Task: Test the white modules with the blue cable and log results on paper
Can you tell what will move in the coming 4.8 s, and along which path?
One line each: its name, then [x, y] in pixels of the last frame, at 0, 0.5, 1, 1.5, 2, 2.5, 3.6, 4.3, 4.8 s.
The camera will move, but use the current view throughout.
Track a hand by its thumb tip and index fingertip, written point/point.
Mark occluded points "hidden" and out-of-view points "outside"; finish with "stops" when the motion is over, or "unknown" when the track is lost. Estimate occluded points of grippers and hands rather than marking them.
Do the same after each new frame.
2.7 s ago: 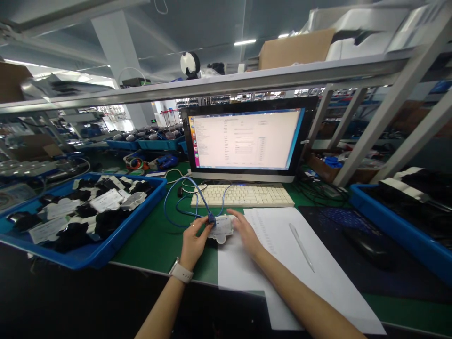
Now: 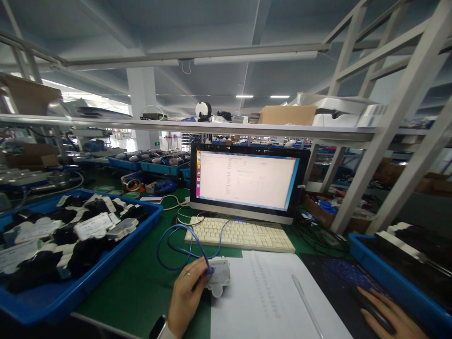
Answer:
blue cable: [182, 243] [183, 243] [168, 242] [170, 243] [171, 240] [172, 240] [171, 240] [171, 242] [170, 243]
white pen: [308, 306] [308, 306] [308, 306] [314, 311] [313, 297] [306, 323] [304, 323] [305, 323] outside
left hand: [206, 275]/[211, 267] [206, 275]/[210, 266] [192, 269]/[191, 260] [193, 264]/[189, 257] stops
right hand: [365, 310]/[356, 291] [364, 309]/[356, 291] [344, 303]/[345, 304] [305, 303]/[316, 313] [285, 292]/[287, 294] [279, 314]/[288, 330] [278, 315]/[289, 331] [279, 316]/[290, 331] [302, 324]/[302, 306]

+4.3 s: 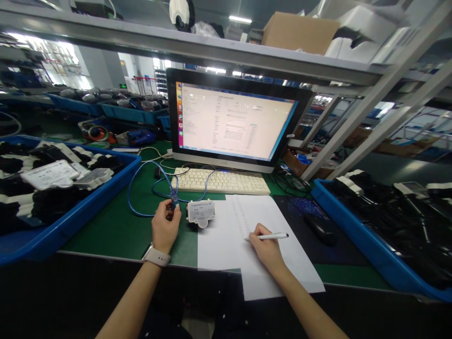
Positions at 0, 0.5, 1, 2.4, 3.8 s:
white pen: [268, 236] [281, 248] [295, 230] [265, 211] [267, 213]
paper log sheet: [267, 247] [267, 247] [268, 235] [265, 217] [261, 220]
right hand: [251, 234]/[258, 242] [267, 237]/[268, 227] [278, 230]/[289, 226] [254, 206]/[248, 209] [254, 213]/[259, 218]

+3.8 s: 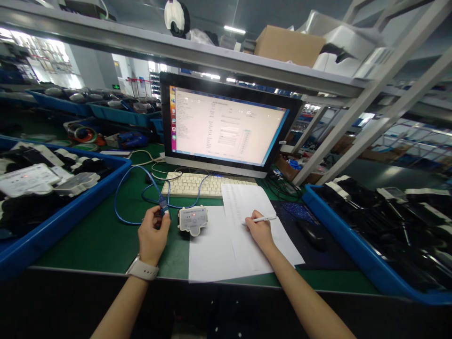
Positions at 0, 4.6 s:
white and black module: [193, 220] [293, 175]
blue cable: [141, 194] [149, 204]
left hand: [169, 213]/[163, 208] [183, 243]/[181, 224]
right hand: [248, 220]/[253, 225] [294, 183]/[291, 171]

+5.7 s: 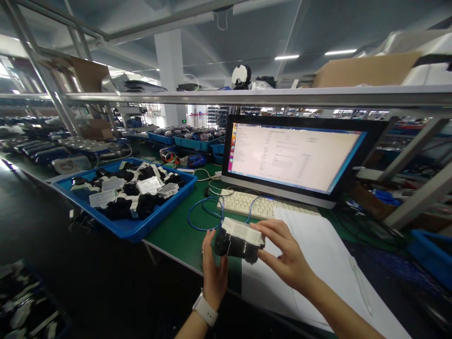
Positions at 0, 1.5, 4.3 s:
white and black module: [239, 239] [275, 241] hidden
right hand: [256, 248]/[251, 227] [291, 245]/[279, 231] unknown

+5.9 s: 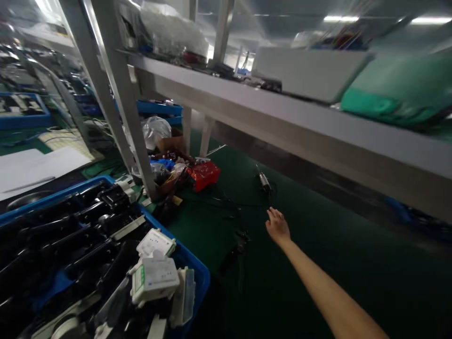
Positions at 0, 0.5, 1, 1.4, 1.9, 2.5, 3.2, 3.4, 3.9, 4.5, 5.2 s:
electric screwdriver: [264, 183] [263, 184] outside outside outside hidden hidden hidden hidden hidden hidden
right hand: [268, 221]/[266, 212] [266, 208]/[265, 210] outside outside outside unknown

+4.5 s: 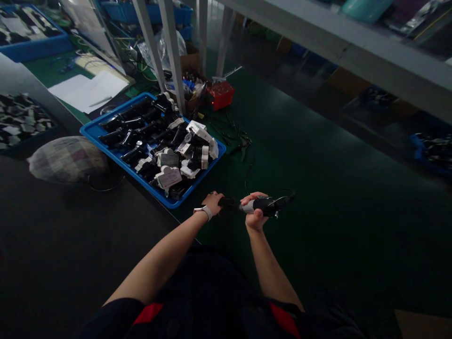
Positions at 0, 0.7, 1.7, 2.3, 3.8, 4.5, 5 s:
electric screwdriver: [261, 206] [262, 205] [248, 177] [229, 174] [222, 201] [276, 178] [266, 189]
left hand: [224, 205]/[223, 199] [222, 206]/[221, 195] [219, 210]/[216, 200] [222, 210]/[215, 197] [220, 212]/[212, 197] [219, 209]/[217, 196] [218, 207]/[216, 197]
right hand: [258, 209]/[254, 196] [259, 211]/[254, 198] [251, 190]/[244, 178] [235, 189]/[228, 176] [228, 222]/[221, 201] [283, 168]/[273, 175] [261, 189]/[268, 186]

